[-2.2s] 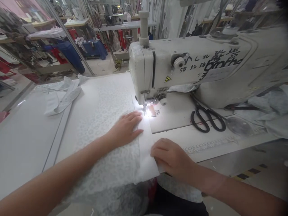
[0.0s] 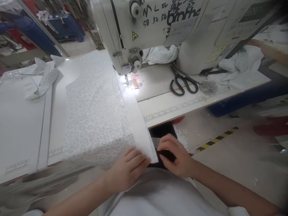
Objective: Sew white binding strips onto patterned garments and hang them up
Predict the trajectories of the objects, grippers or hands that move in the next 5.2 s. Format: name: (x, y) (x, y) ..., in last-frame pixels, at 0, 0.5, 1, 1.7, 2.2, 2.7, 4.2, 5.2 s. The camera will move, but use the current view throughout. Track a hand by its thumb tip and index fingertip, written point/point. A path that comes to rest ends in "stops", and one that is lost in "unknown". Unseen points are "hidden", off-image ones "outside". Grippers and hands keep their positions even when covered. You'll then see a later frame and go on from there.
leopard-print garment panel: (97, 113) (90, 113) (87, 98) (84, 84) (81, 75) hidden (89, 119) (95, 125)
white binding strip: (138, 123) (135, 123) (129, 107) (121, 85) (116, 77) hidden (70, 99) (72, 100)
left hand: (144, 164)/(152, 161) (130, 124)/(134, 117) (128, 111)/(131, 103) (124, 102)/(129, 98) (122, 92)/(125, 87) unknown
right hand: (160, 155)/(155, 155) (153, 155)/(149, 162) (142, 125)/(140, 131) (132, 94)/(131, 100) (130, 91)/(127, 90) (136, 84)/(133, 81) (130, 93)/(126, 89) (133, 97)/(128, 92)

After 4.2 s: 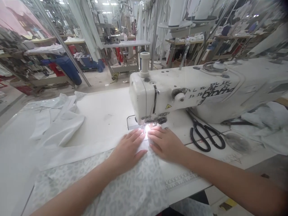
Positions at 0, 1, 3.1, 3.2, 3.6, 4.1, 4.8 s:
leopard-print garment panel: (101, 183) (106, 195) outside outside outside outside outside
white binding strip: (86, 152) (88, 155) (77, 172) (77, 185) outside outside outside
black scissors: (205, 133) (205, 133) hidden (209, 213) outside outside outside
left hand: (145, 150)/(147, 136) (146, 153)/(149, 140) (148, 153)/(137, 154) (149, 177)/(144, 176) outside outside outside
right hand: (151, 144)/(147, 138) (155, 150)/(149, 142) unknown

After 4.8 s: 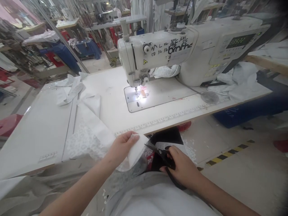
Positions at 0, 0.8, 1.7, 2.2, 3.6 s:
leopard-print garment panel: (90, 143) (94, 139) (91, 140) (91, 147) (98, 211)
white binding strip: (99, 127) (98, 123) (93, 122) (106, 145) hidden
black scissors: (166, 159) (170, 158) (180, 92) stops
left hand: (140, 136)/(140, 140) (138, 131)/(140, 133) (135, 123)/(138, 117) (155, 174)/(159, 171) outside
right hand: (164, 166)/(170, 161) (164, 163)/(174, 163) (150, 135)/(143, 125) (150, 172)/(155, 157) (167, 167)/(169, 172)

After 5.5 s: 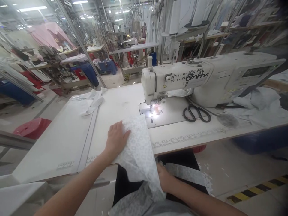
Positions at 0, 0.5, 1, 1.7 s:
leopard-print garment panel with patch: (139, 150) (140, 149) (130, 136) (146, 157)
left hand: (128, 129)/(123, 120) (116, 113)/(117, 113) (94, 99)/(90, 99) (143, 125)/(144, 118)
right hand: (142, 175)/(140, 173) (152, 168)/(156, 173) (162, 168)/(159, 170) (174, 187)/(163, 185)

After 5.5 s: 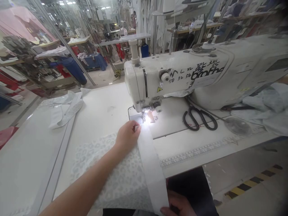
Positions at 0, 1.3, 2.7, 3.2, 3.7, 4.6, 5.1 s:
leopard-print garment panel with patch: (110, 171) (110, 162) (113, 150) (114, 153) (114, 154) (113, 148) (116, 149)
white binding strip: (152, 168) (152, 159) (150, 156) (150, 156) (150, 157) (149, 153) (150, 153)
left hand: (139, 128)/(139, 130) (147, 135)/(145, 123) (142, 146)/(138, 131) (136, 142)/(133, 129) (138, 146)/(138, 130) (146, 145)/(146, 132) (139, 120)/(138, 112)

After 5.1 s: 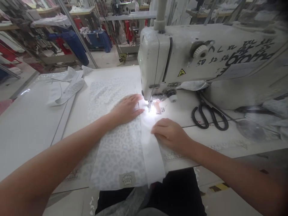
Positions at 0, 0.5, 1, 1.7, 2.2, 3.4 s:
leopard-print garment panel with patch: (117, 135) (114, 128) (117, 133) (118, 137) (117, 135) (120, 134)
white binding strip: (152, 144) (148, 143) (154, 145) (157, 149) (156, 146) (157, 146)
left hand: (143, 109)/(143, 100) (123, 143)/(122, 123) (153, 207)/(164, 199) (163, 213)/(175, 209) (169, 210)/(175, 210) (162, 204)/(172, 198)
right hand: (156, 129)/(152, 135) (175, 200)/(161, 197) (168, 200)/(166, 203) (175, 209)/outside (184, 208)/(179, 210) (173, 196)/(177, 207)

